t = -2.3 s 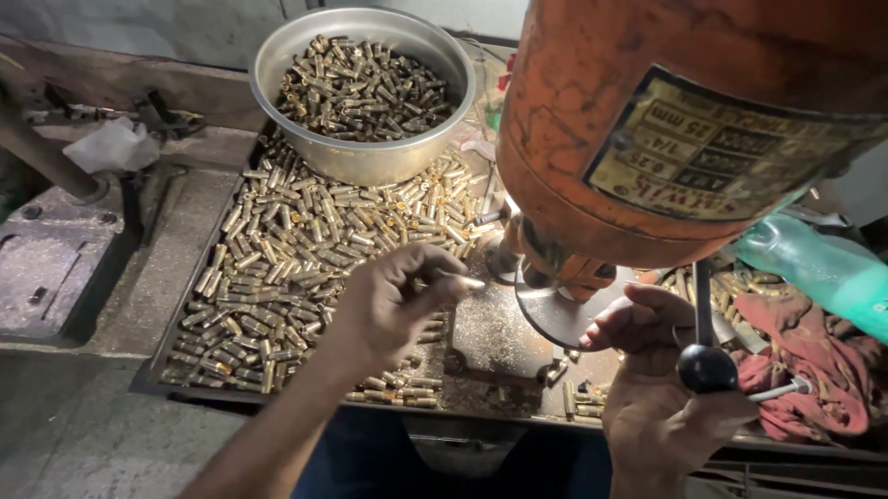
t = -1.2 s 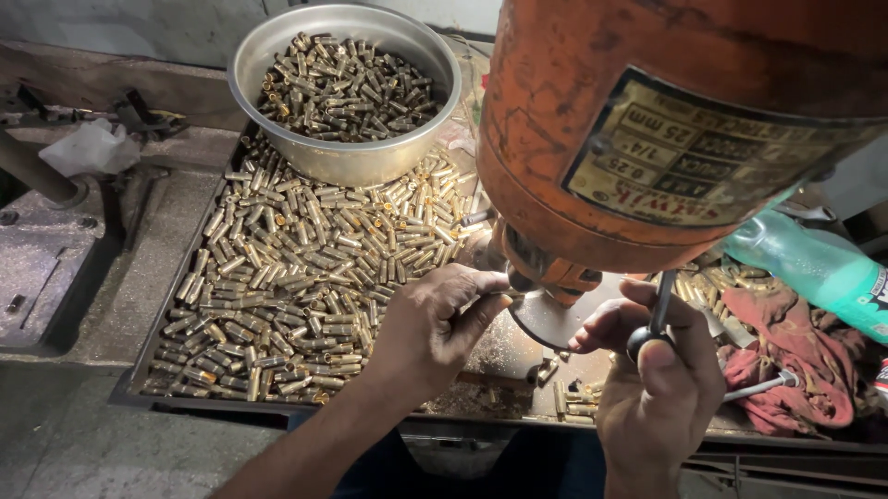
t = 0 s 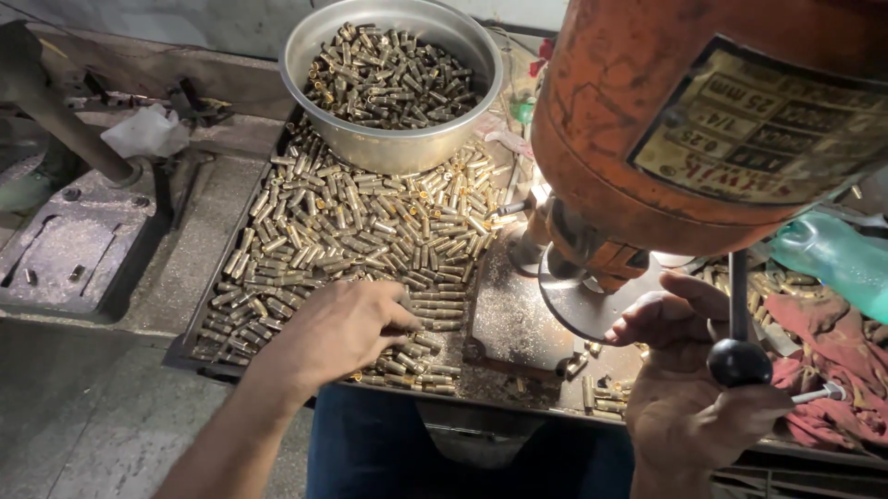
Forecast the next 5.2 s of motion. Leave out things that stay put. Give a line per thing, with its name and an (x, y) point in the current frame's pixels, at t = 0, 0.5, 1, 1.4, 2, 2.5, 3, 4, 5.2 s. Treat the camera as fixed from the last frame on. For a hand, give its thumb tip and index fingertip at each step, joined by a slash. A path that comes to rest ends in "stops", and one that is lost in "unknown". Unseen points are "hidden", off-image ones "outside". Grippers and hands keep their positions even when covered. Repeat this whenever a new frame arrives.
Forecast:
drill press lever with black ball knob: (738, 353) (734, 360) (729, 358) (693, 339) (728, 358) (738, 347) (736, 353) (695, 337) (733, 346)
small brass pin: hidden (458, 284) (536, 281) (543, 283) (536, 283) hidden hidden hidden hidden
left hand: (406, 351)/(417, 327) (479, 298)/(484, 295) (535, 292)/(535, 272) (540, 292)/(537, 272) (536, 297)/(534, 276) (432, 282)/(441, 274) (445, 311)/(460, 298) (536, 293)/(535, 271) (423, 275)/(425, 256)
right hand: (793, 408)/(671, 290) (790, 411)/(671, 289) (788, 410)/(660, 291) (717, 358)/(672, 295) (781, 413)/(661, 294) (786, 408)/(670, 288) (786, 410)/(668, 286) (720, 354)/(675, 291) (791, 400)/(672, 283)

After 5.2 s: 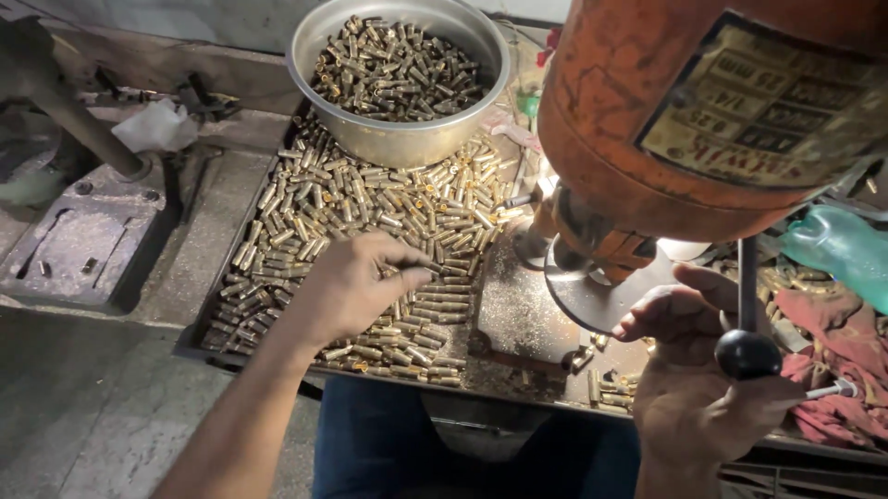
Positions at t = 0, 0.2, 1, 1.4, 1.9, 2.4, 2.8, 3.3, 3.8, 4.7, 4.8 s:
drill press lever with black ball knob: (746, 345) (750, 346) (741, 349) (715, 339) (691, 320) (744, 350) (748, 345) (744, 353) (741, 352) (705, 334) (698, 323)
small brass pin: hidden hidden hidden hidden hidden hidden hidden (429, 268) (541, 270) (549, 280) (551, 280)
left hand: (432, 271)/(434, 252) (398, 314)/(400, 290) (536, 284)/(536, 264) (544, 286)/(541, 265) (543, 287)/(542, 270) (501, 264)/(499, 255) (410, 267)/(413, 251) (425, 281)/(420, 261) (536, 279)/(536, 261) (545, 293)/(547, 271) (548, 292)/(547, 269)
right hand: (807, 399)/(684, 281) (808, 401)/(685, 282) (802, 402)/(675, 282) (747, 362)/(685, 283) (701, 336)/(671, 290) (800, 400)/(672, 288) (803, 396)/(679, 283) (798, 397)/(681, 284) (828, 418)/(679, 277) (722, 341)/(688, 289) (706, 332)/(683, 289)

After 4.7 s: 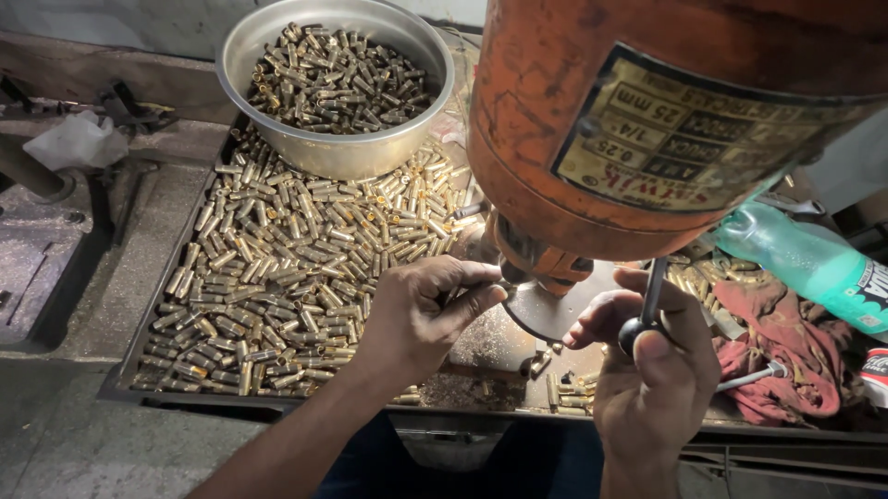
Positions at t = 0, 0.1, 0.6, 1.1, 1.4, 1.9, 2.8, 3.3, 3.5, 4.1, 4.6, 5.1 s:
drill press lever with black ball knob: (644, 328) (638, 318) (677, 344) (684, 338) (681, 340) (680, 343) (641, 326) (682, 345) (686, 341) (683, 340) stops
left hand: (496, 299)/(497, 277) (499, 298)/(497, 275) (467, 286)/(474, 265) (374, 284)/(378, 267) (374, 280)/(364, 274) (487, 293)/(491, 275) (501, 296)/(497, 272) (496, 293)/(498, 268) (385, 227)/(388, 228) (331, 259)/(344, 258) (366, 252)/(375, 244) (482, 289)/(488, 266)
right hand: (657, 335)/(628, 286) (644, 327)/(624, 286) (731, 390)/(621, 282) (738, 383)/(630, 279) (733, 383)/(624, 280) (738, 386)/(626, 279) (655, 336)/(625, 283) (739, 388)/(622, 279) (742, 379)/(631, 273) (739, 381)/(625, 279) stops

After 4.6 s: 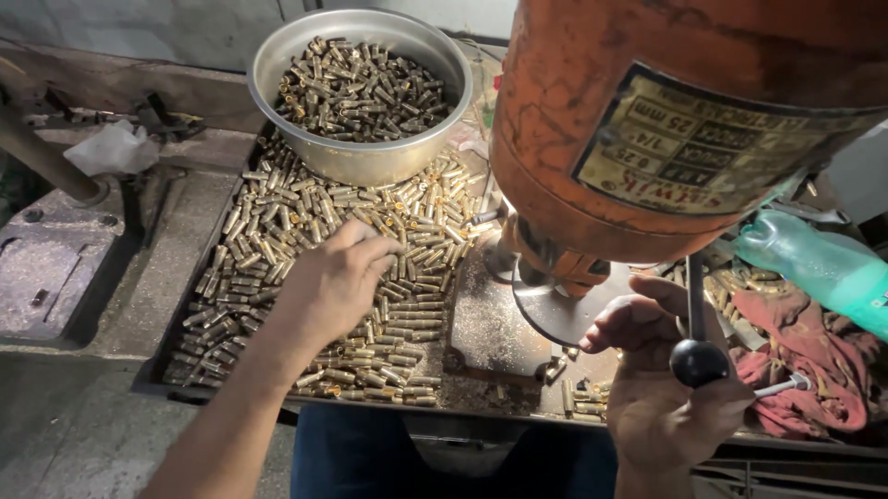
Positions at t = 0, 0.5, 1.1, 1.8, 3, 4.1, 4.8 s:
drill press lever with black ball knob: (698, 353) (694, 349) (660, 338) (696, 352) (698, 351) (672, 339) (706, 357)
left hand: (382, 256)/(390, 249) (496, 295)/(503, 272) (512, 301)/(510, 282) (510, 302)/(515, 282) (376, 304)/(374, 310) (518, 301)/(516, 278) (515, 304)/(519, 283)
right hand: (749, 398)/(645, 283) (752, 396)/(635, 286) (677, 351)/(642, 293) (757, 399)/(642, 282) (756, 387)/(649, 280) (692, 349)/(651, 287) (774, 405)/(649, 280)

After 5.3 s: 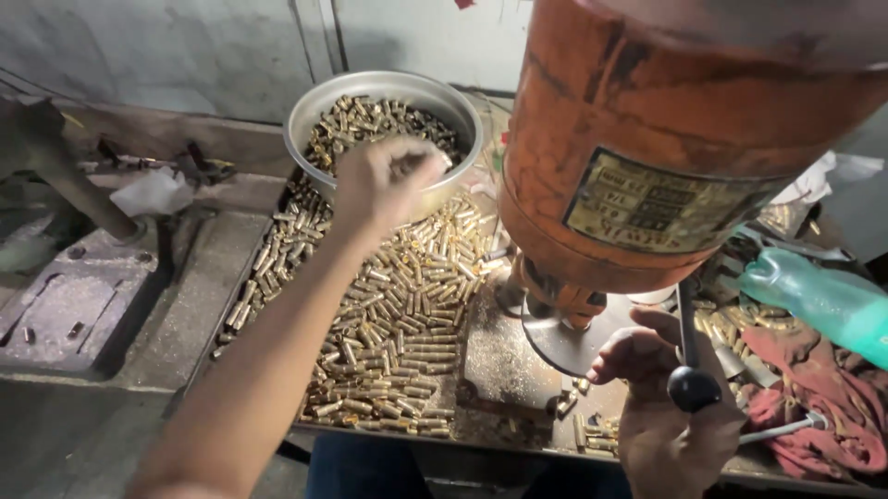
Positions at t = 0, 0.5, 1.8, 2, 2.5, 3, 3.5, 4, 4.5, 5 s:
drill press lever with black ball knob: (692, 380) (694, 371) (689, 378) (670, 373) (649, 353) (692, 379) (687, 369) (686, 373) (685, 376) (661, 371)
left hand: (435, 165)/(432, 157) (381, 167)/(390, 157) (520, 328)/(518, 311) (521, 328)/(518, 309) (520, 330)/(517, 314) (515, 327)/(519, 307) (393, 304)/(394, 293) (385, 327)/(364, 318) (504, 324)/(505, 305) (512, 333)/(509, 315)
right hand: (730, 396)/(645, 315) (740, 400)/(644, 316) (736, 409)/(640, 312) (695, 384)/(641, 320) (658, 366)/(643, 314) (751, 417)/(644, 310) (735, 402)/(639, 304) (736, 409)/(643, 306) (740, 415)/(637, 314) (684, 385)/(639, 319)

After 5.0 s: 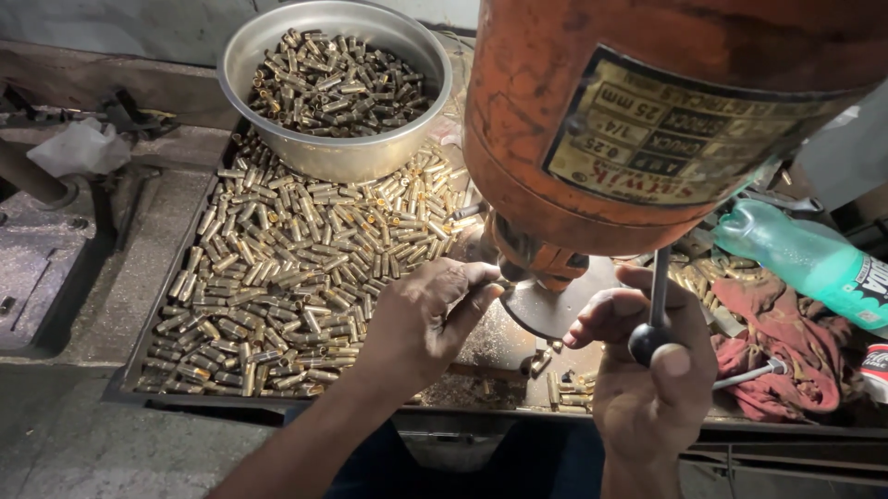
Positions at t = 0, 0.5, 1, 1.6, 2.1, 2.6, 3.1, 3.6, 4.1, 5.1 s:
drill press lever with black ball knob: (652, 337) (642, 330) (675, 349) (689, 336) (685, 340) (681, 345) (678, 342) (647, 331) (672, 344) (685, 340)
small brass pin: hidden hidden hidden hidden hidden (470, 286) (499, 280) (502, 284) (502, 283) hidden
left hand: (492, 300)/(489, 281) (493, 298)/(490, 281) (488, 304)/(495, 285) (375, 312)/(372, 298) (356, 332)/(349, 314) (457, 297)/(463, 285) (498, 293)/(494, 271) (499, 296)/(495, 276) (499, 296)/(495, 276) (365, 329)/(358, 318)
right hand: (680, 352)/(628, 281) (657, 337)/(628, 284) (733, 390)/(624, 275) (747, 380)/(633, 274) (739, 383)/(633, 267) (739, 393)/(631, 273) (736, 378)/(627, 280) (662, 341)/(630, 284) (702, 358)/(629, 281) (743, 385)/(632, 269)

